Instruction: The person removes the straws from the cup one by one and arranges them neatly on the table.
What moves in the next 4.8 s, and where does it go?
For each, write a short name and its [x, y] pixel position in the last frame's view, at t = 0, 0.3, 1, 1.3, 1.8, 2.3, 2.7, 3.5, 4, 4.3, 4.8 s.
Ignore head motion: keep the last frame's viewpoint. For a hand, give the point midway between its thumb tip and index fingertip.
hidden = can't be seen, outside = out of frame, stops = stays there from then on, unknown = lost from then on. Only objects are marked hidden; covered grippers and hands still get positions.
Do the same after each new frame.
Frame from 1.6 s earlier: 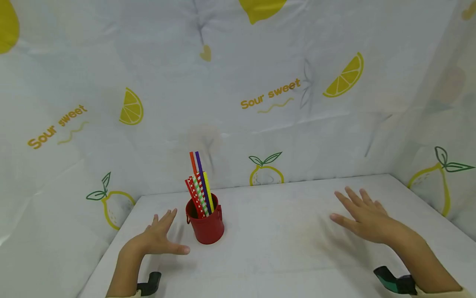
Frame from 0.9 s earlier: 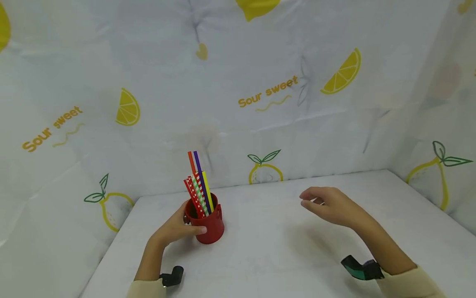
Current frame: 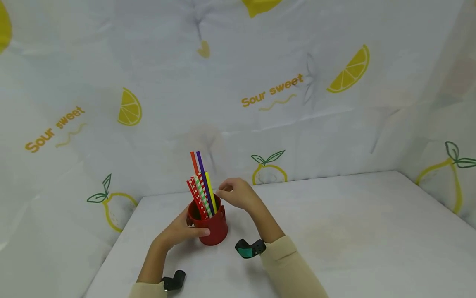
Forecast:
yellow straw: [211, 193] [211, 193] [210, 192] [209, 194] [215, 187] [227, 174] [235, 168] [241, 186] [242, 193] [243, 196] [245, 201]
right hand: [222, 193] [218, 195] [214, 196] [215, 200] [220, 192] [230, 169] [240, 165] [244, 183] [246, 189] [247, 193] [250, 198]

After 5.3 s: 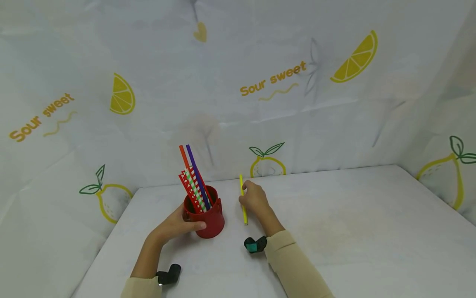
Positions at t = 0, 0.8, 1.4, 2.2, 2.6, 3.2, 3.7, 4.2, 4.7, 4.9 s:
red straw with white hearts: hidden hidden hidden hidden hidden [198, 186] [195, 189] [199, 182] [205, 165] [210, 160]
right hand: [247, 195] [242, 189] [205, 189] [193, 208] [196, 210] [201, 191] [200, 204] [201, 197] [206, 175] [211, 170]

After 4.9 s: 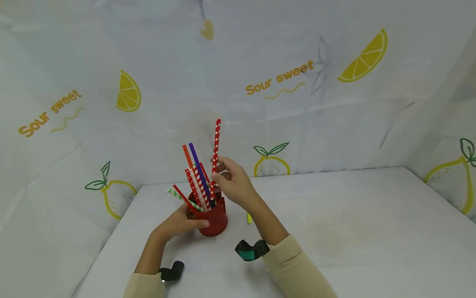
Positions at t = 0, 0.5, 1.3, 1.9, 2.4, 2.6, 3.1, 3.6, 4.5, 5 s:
red straw with white hearts: [215, 159] [230, 159] [249, 169] [257, 186] [259, 191] [259, 194] [259, 197] stops
right hand: [216, 169] [233, 164] [253, 170] [261, 186] [263, 191] [264, 193] [264, 196] [265, 197] [256, 181] [221, 183]

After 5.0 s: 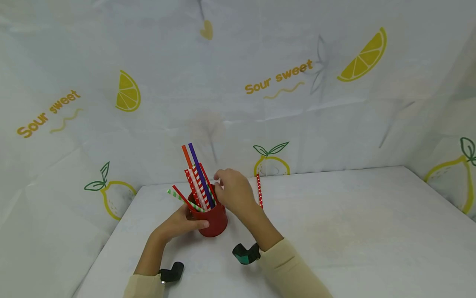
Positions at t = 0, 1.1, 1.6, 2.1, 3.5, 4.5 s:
green and white striped straw: [186, 200] [186, 200] [192, 199] [199, 175] [236, 160] [260, 165]
right hand: [220, 184] [195, 206] [197, 205] [200, 178] [239, 158] [264, 161]

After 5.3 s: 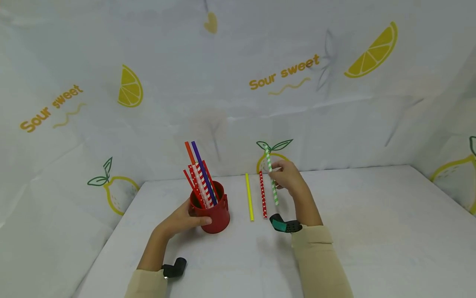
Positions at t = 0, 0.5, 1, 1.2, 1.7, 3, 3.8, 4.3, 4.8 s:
green and white striped straw: [271, 176] [276, 183] [277, 190] [277, 191] [278, 193] stops
right hand: [276, 171] [281, 178] [283, 185] [283, 187] [284, 190] [284, 188] [256, 171] [222, 178] [206, 192]

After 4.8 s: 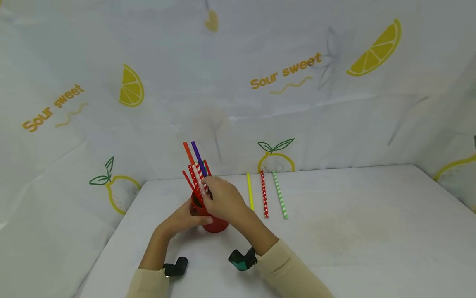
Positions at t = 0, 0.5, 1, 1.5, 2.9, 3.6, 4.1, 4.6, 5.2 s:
pale pink patterned straw: [201, 186] [195, 191] [199, 196] [206, 196] [214, 183] [218, 162] [239, 154] [263, 152] [287, 156]
right hand: [207, 192] [201, 198] [203, 202] [211, 206] [220, 191] [219, 164] [241, 154] [265, 148] [292, 153]

